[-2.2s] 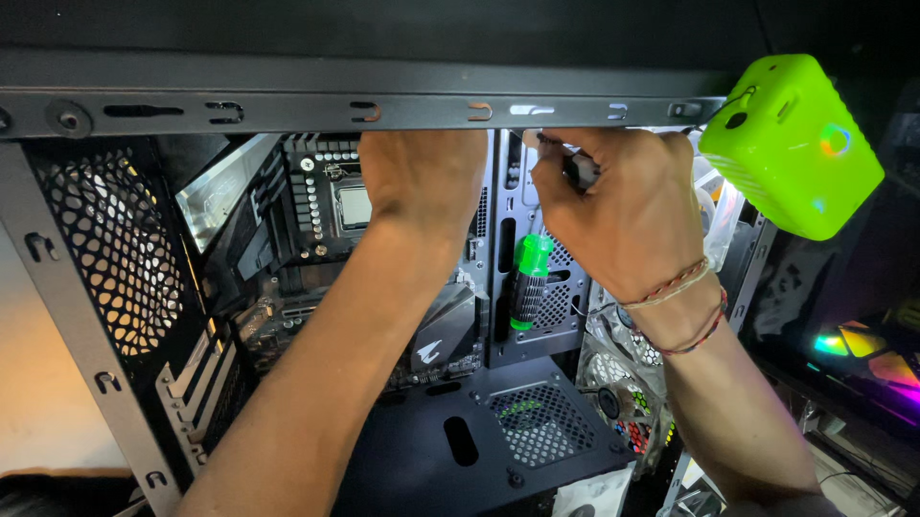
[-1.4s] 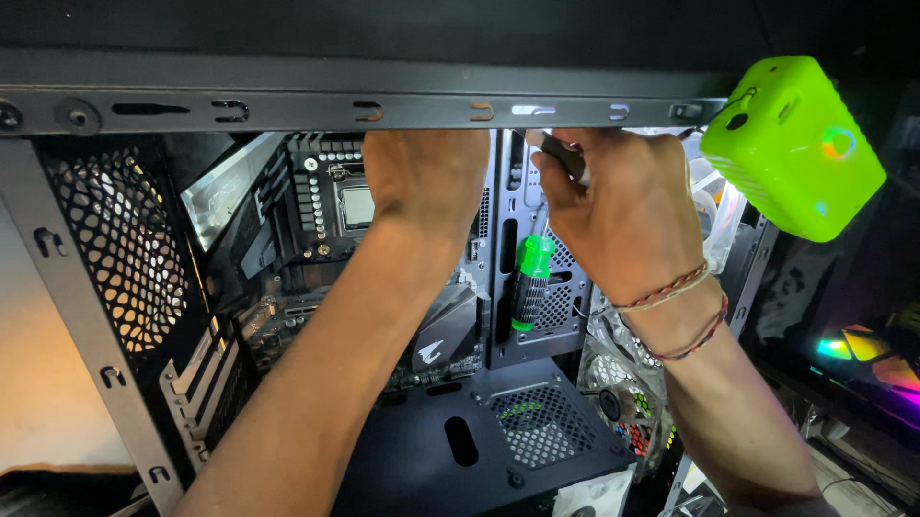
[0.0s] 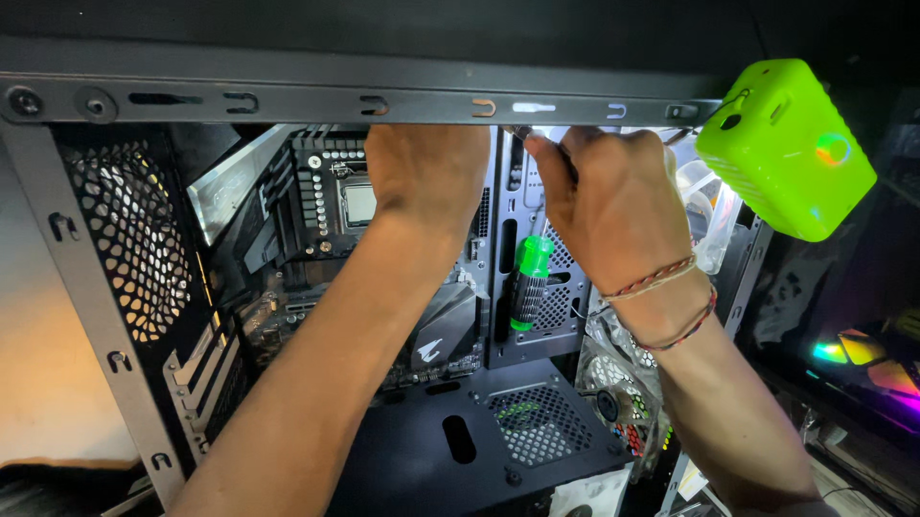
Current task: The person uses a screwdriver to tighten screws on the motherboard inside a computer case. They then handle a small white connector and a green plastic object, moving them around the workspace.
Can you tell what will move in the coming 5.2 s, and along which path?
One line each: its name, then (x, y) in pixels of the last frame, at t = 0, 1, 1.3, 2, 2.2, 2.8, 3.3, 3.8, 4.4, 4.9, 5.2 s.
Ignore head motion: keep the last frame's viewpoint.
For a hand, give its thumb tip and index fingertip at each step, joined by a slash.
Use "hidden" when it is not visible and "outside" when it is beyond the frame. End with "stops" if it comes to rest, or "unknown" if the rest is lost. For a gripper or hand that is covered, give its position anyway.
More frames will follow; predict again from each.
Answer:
black and white screwdriver with yellow collar: (566, 159) (558, 160) (552, 156) (551, 152) (549, 151) (546, 152) (544, 152) (552, 139) (549, 146) (530, 154) (516, 138)
left hand: (436, 132)/(464, 135) (438, 135)/(466, 145) (426, 172)/(447, 154) (427, 160)/(452, 156) (424, 156)/(450, 150) (434, 154)/(451, 153) (423, 175)/(452, 152) (425, 161)/(446, 176) (433, 147)/(456, 157) (440, 147)/(460, 138) (433, 155)/(455, 157)
right hand: (533, 148)/(577, 178) (543, 159)/(550, 157) (524, 153)/(572, 182) (527, 142)/(577, 179) (521, 169)/(560, 153) (515, 168)/(562, 158) (513, 160)/(561, 148) (522, 129)/(573, 171) (520, 142)/(572, 166) (530, 152)/(547, 153) (546, 148)/(533, 166)

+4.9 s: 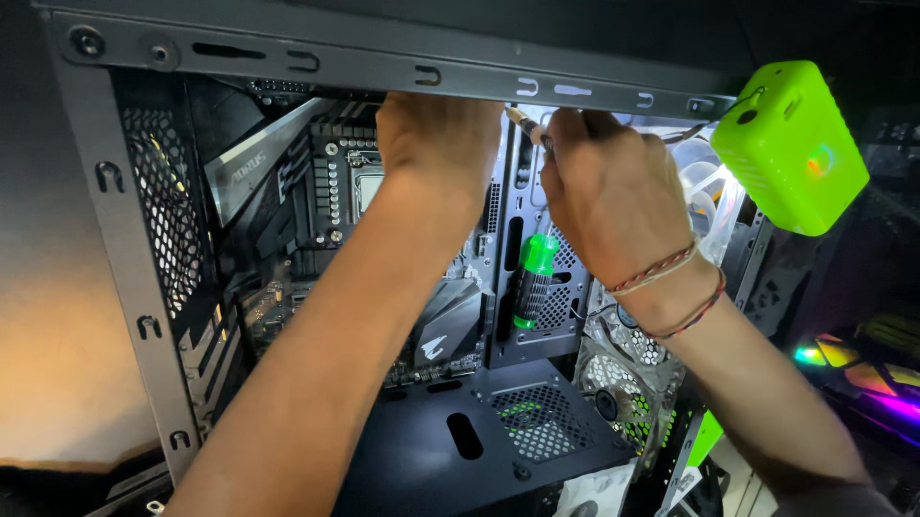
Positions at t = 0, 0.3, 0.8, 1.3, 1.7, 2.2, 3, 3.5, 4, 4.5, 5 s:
black and white screwdriver with yellow collar: (551, 146) (538, 130) (532, 133) (544, 136) (559, 132) (545, 131) (543, 131) (545, 126) (577, 188) (571, 201) (533, 260)
left hand: (454, 143)/(474, 135) (448, 149)/(469, 153) (453, 165)/(463, 143) (454, 160)/(465, 136) (451, 162)/(468, 135) (458, 175)/(465, 138) (464, 156)/(468, 138) (459, 166)/(464, 138) (432, 140)/(468, 138) (498, 104)/(521, 102) (334, 114)/(433, 99)
right hand: (551, 145)/(568, 146) (566, 141)/(553, 158) (565, 132)/(545, 135) (582, 124)/(559, 140) (545, 148)/(565, 157) (553, 156)/(545, 150) (583, 135)/(556, 118) (560, 132)/(562, 125) (566, 186)/(601, 183) (551, 197)/(588, 196) (510, 272)/(535, 247)

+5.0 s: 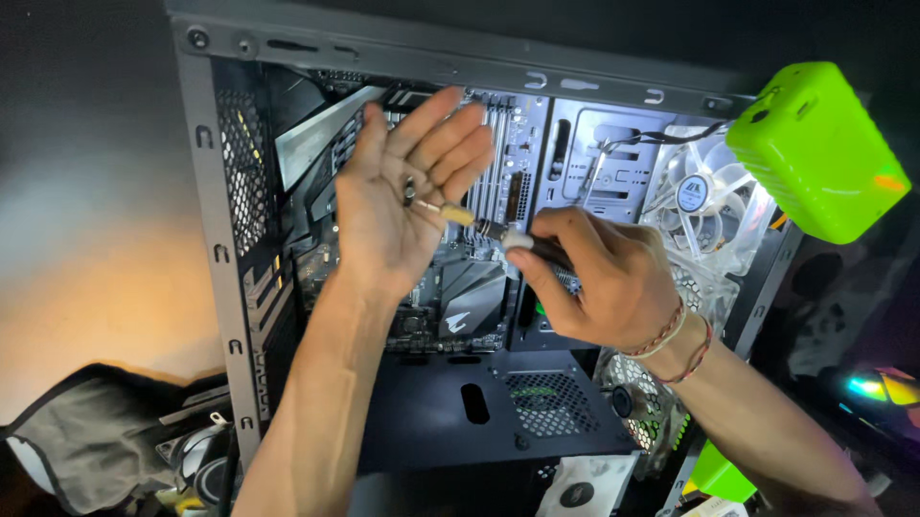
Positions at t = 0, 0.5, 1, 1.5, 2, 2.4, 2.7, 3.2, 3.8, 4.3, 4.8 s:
black and white screwdriver with yellow collar: (536, 247) (530, 251) (540, 249) (544, 249) (571, 216) (577, 214) (579, 214) (582, 213) (587, 223) (589, 224) (622, 207)
small black screw: (410, 188) (415, 192) (409, 184) (441, 166) (481, 143) (479, 138) (481, 137) (483, 134) (488, 150) (493, 151) (546, 108)
left hand: (373, 108)/(459, 98) (370, 96)/(474, 92) (372, 100)/(444, 126) (383, 104)/(452, 170) (497, 175)/(482, 135) (487, 165)/(484, 141) (486, 163)/(484, 138) (486, 162)/(486, 135) (490, 177)/(489, 156) (500, 190)/(498, 167) (530, 217)/(540, 188)
right hand: (513, 256)/(540, 236) (506, 259)/(531, 239) (517, 257)/(541, 239) (539, 254)/(542, 247) (593, 208)/(580, 247) (599, 204)/(588, 249) (603, 203)/(591, 250) (601, 203)/(582, 236) (608, 216)/(590, 251) (610, 218)/(592, 250) (650, 197)/(616, 239)

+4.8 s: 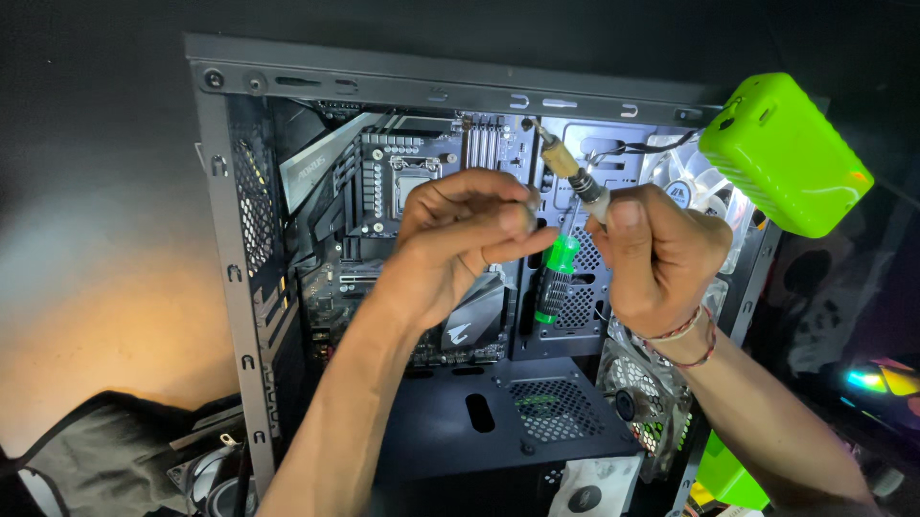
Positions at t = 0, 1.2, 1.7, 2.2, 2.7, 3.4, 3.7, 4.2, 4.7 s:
black and white screwdriver with yellow collar: (604, 211) (578, 224) (582, 224) (583, 225) (575, 237) (562, 226) (535, 214) (403, 172) (381, 149)
small black screw: (528, 124) (476, 167) (479, 169) (478, 171) (469, 213) (459, 192) (434, 175) (312, 126) hidden
left hand: (518, 224)/(525, 197) (437, 158)/(462, 195) (466, 172)/(500, 167) (469, 176)/(486, 169) (464, 210)/(464, 207) (451, 211)/(430, 184) (408, 293)/(408, 276) (362, 247)/(319, 167) (362, 267)/(321, 168)
right hand: (628, 200)/(601, 242) (597, 202)/(579, 242) (598, 205)/(577, 242) (594, 205)/(576, 234) (555, 239)/(578, 229) (553, 224)/(570, 229) (543, 218)/(538, 214) (404, 183)/(399, 158) (372, 150)/(378, 132)

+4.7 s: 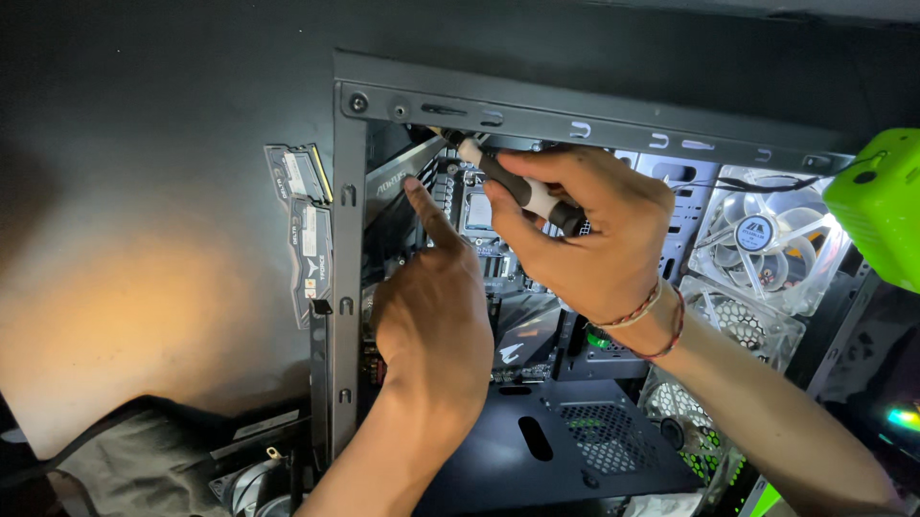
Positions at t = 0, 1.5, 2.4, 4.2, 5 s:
black and white screwdriver with yellow collar: (505, 178) (642, 229) (651, 221) (495, 147) (506, 156)
left hand: (435, 285)/(407, 182) (485, 217)/(505, 154) (491, 219)/(501, 217) (405, 258)/(399, 170) (408, 271)/(397, 171)
right hand: (491, 177)/(507, 160) (664, 220)/(662, 214) (660, 200)/(672, 212) (541, 160)/(488, 174) (466, 159)/(498, 155)

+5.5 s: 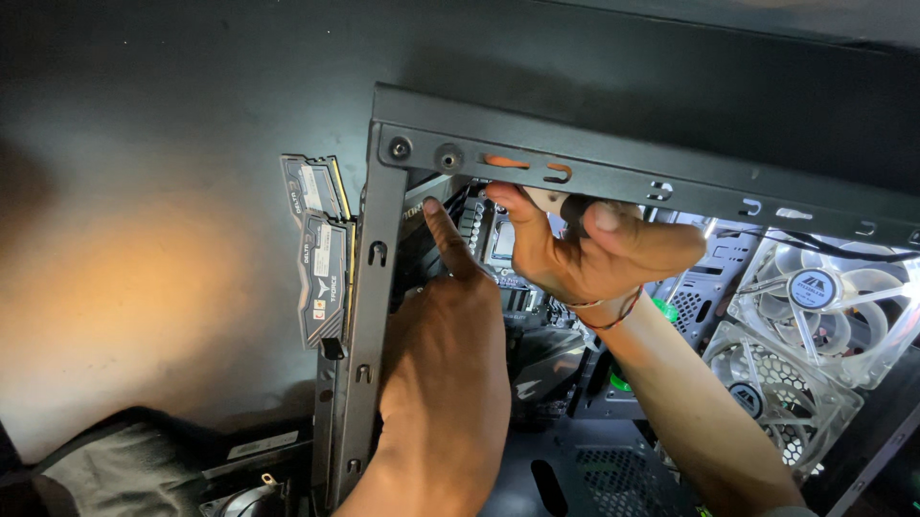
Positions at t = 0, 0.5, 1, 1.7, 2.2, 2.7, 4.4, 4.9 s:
black and white screwdriver with yellow collar: (543, 198) (547, 202) (534, 208) (516, 201) (494, 188) (484, 182) (480, 164) (477, 165)
left hand: (430, 303)/(429, 205) (431, 302)/(425, 201) (433, 302)/(426, 207) (445, 298)/(430, 207) (448, 300)/(430, 196) (446, 303)/(429, 206) (447, 312)/(428, 198) (448, 325)/(428, 197)
right hand: (524, 164)/(516, 191) (517, 179)/(517, 192) (516, 190)/(497, 200) (518, 177)/(468, 191) (510, 156)/(452, 161) (493, 190)/(539, 213) (517, 146)/(489, 119) (483, 171)/(476, 161)

